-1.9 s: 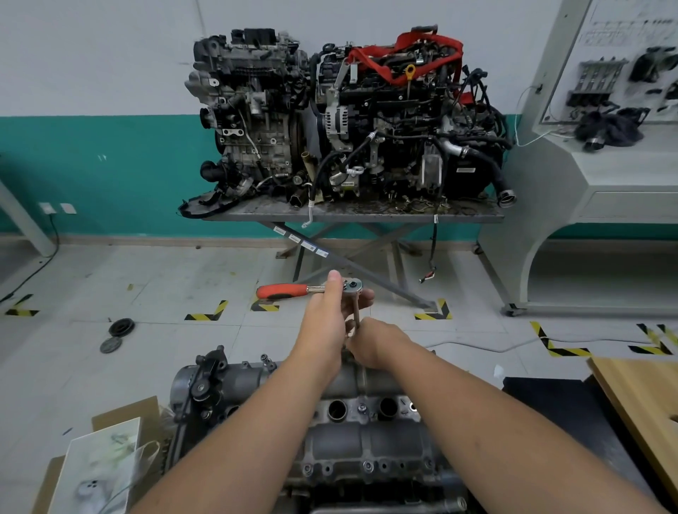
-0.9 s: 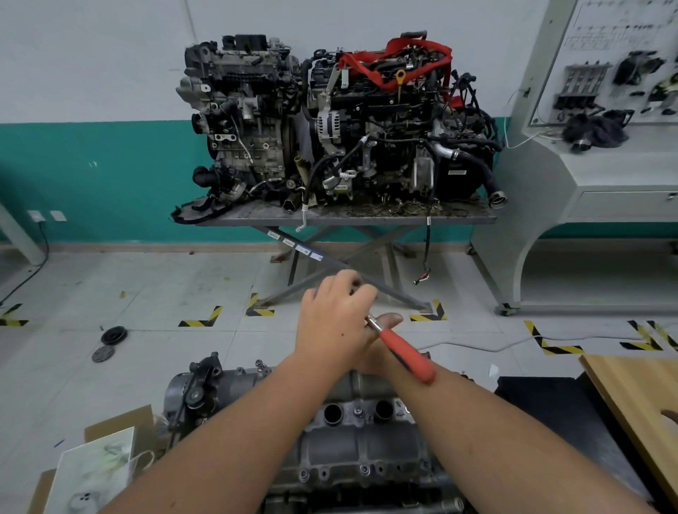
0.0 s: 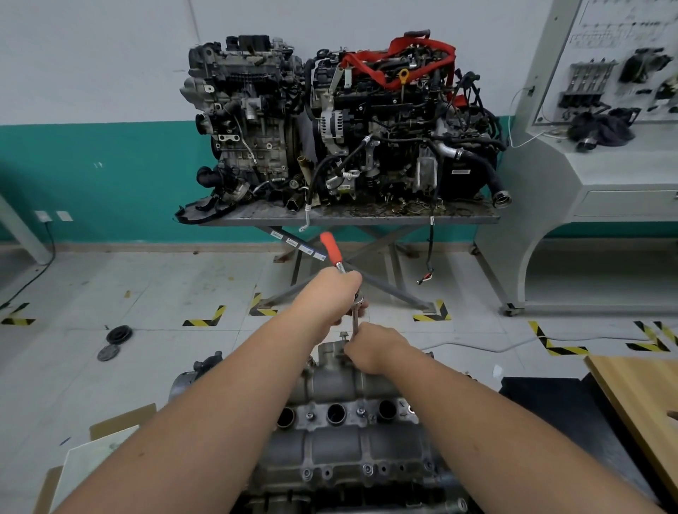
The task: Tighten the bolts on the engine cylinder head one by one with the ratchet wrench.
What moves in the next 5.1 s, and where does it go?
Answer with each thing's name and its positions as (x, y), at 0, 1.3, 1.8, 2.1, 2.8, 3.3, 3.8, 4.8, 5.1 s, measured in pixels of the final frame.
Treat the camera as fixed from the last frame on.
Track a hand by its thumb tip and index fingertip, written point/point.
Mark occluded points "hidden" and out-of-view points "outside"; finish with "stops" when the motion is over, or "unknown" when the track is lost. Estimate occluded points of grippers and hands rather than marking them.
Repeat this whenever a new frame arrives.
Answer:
ratchet wrench with red handle and extension bar: (340, 267) (367, 267) (365, 265) (372, 192) (290, 255) (292, 263) (292, 258) (336, 312) (275, 302)
left hand: (352, 281)/(359, 293) (368, 268)/(368, 284) (366, 269)/(366, 284) (372, 190)/(375, 206) (296, 278)/(300, 270) (299, 283)/(299, 275) (300, 275)/(302, 270) (326, 299)/(307, 295) (281, 268)/(313, 266)
right hand: (354, 345)/(356, 346) (352, 344)/(357, 351) (353, 341)/(357, 348) (353, 294)/(361, 310) (305, 344)/(313, 352) (310, 343)/(313, 353) (308, 341)/(314, 352) (303, 336)/(301, 343) (302, 345)/(305, 358)

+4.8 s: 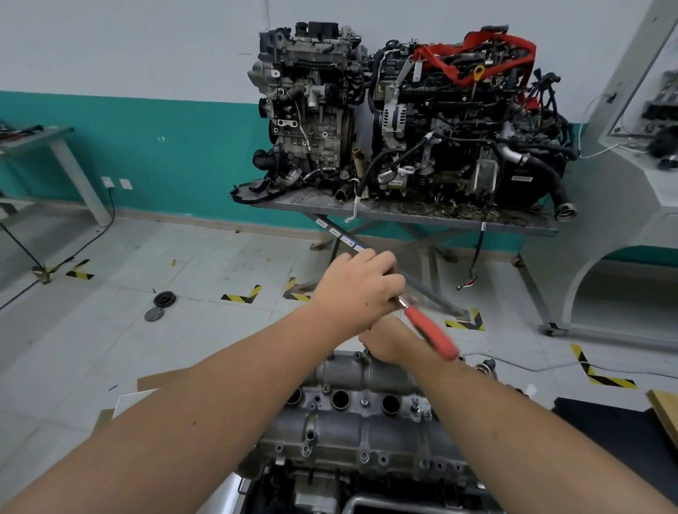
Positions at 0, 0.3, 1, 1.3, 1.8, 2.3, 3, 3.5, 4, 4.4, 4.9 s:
ratchet wrench with red handle and extension bar: (406, 306) (349, 289) (388, 254) (414, 281) (338, 279) (418, 272) (337, 261) (405, 283) (341, 285) (337, 280) (376, 254)
left hand: (404, 292)/(385, 285) (367, 257)/(396, 258) (365, 259)/(382, 271) (377, 340)/(373, 340) (370, 342)/(362, 349) (369, 344)/(363, 346) (362, 344)/(369, 347) (361, 347)/(367, 351) (360, 348)/(365, 351) (376, 340)/(369, 349) (377, 333)/(367, 350)
right hand: (365, 325)/(361, 332) (364, 334)/(367, 346) (360, 269)/(364, 262) (377, 256)/(373, 254) (341, 277)/(363, 278) (380, 252)/(376, 255) (352, 262)/(360, 273) (379, 254)/(365, 243) (362, 280)/(363, 277) (338, 280)/(354, 269) (356, 263)/(357, 270)

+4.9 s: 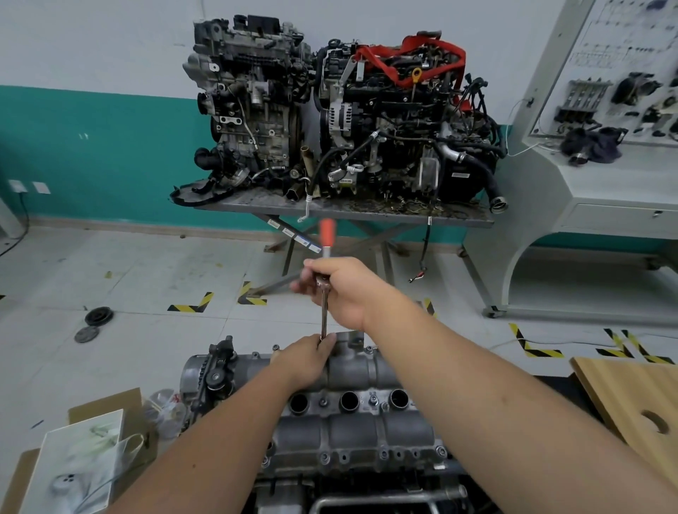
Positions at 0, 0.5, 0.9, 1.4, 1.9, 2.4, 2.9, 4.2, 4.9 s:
ratchet wrench with red handle and extension bar: (326, 252) (327, 302) (295, 288) (303, 257) (324, 306) (292, 289) (312, 254) (296, 265) (309, 300)
left hand: (333, 331)/(324, 349) (327, 341)/(335, 344) (330, 332)/(327, 340) (332, 333)/(325, 352) (327, 338)/(331, 338) (323, 338)/(323, 337) (328, 335)/(324, 351) (336, 353)/(318, 356) (348, 369)/(320, 350)
right hand: (305, 263)/(306, 269) (302, 272)/(300, 264) (294, 291)/(312, 274) (303, 266)/(301, 284) (311, 277)/(304, 264) (286, 295)/(298, 258) (296, 265)/(292, 276) (298, 267)/(309, 286) (326, 290)/(314, 281)

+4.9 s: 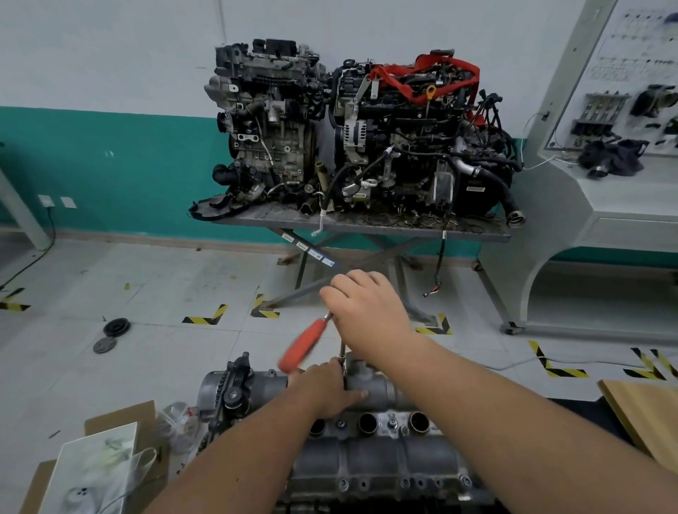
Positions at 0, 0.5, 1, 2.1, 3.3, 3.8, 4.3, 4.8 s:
ratchet wrench with red handle and extension bar: (326, 318) (314, 284) (386, 287) (316, 281) (319, 278) (349, 323) (310, 285) (389, 289)
right hand: (345, 308)/(333, 299) (318, 284)/(330, 309) (344, 277)/(349, 278) (318, 283)/(319, 303) (323, 277)/(325, 299) (326, 291)/(320, 279) (312, 284)/(332, 301) (348, 283)/(340, 283)

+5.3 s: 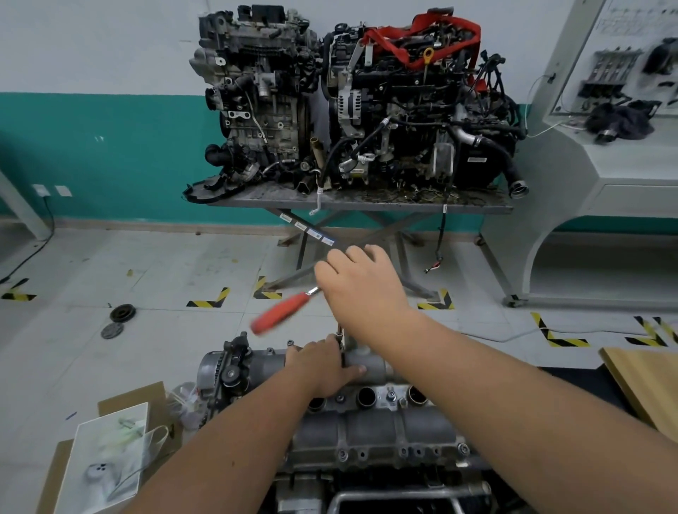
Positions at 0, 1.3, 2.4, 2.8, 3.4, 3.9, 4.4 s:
ratchet wrench with red handle and extension bar: (311, 293) (327, 298) (374, 268) (318, 301) (305, 263) (364, 284) (308, 293)
right hand: (335, 281)/(332, 277) (336, 279)/(331, 276) (329, 247)/(336, 259) (331, 282)/(317, 275) (312, 267)/(311, 282) (331, 254)/(320, 244) (312, 292)/(317, 260)

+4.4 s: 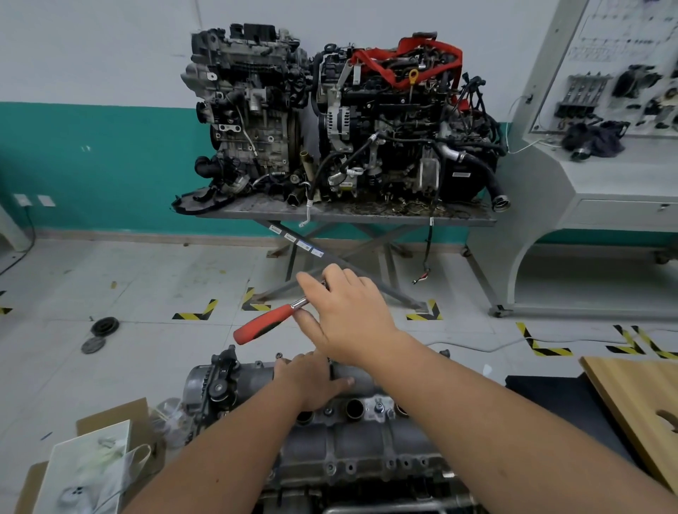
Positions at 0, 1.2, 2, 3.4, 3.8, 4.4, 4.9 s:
ratchet wrench with red handle and extension bar: (297, 305) (349, 289) (294, 304) (284, 305) (288, 275) (304, 323) (354, 270)
left hand: (354, 376)/(331, 354) (352, 377)/(320, 363) (353, 376)/(335, 356) (352, 376)/(320, 361) (343, 376)/(325, 376) (352, 376)/(324, 357) (353, 377)/(323, 365)
right hand: (300, 305)/(306, 273) (317, 264)/(305, 260) (294, 304)/(295, 265) (283, 303)/(309, 308) (285, 270)/(308, 286) (280, 309)/(311, 301) (316, 273)/(313, 281)

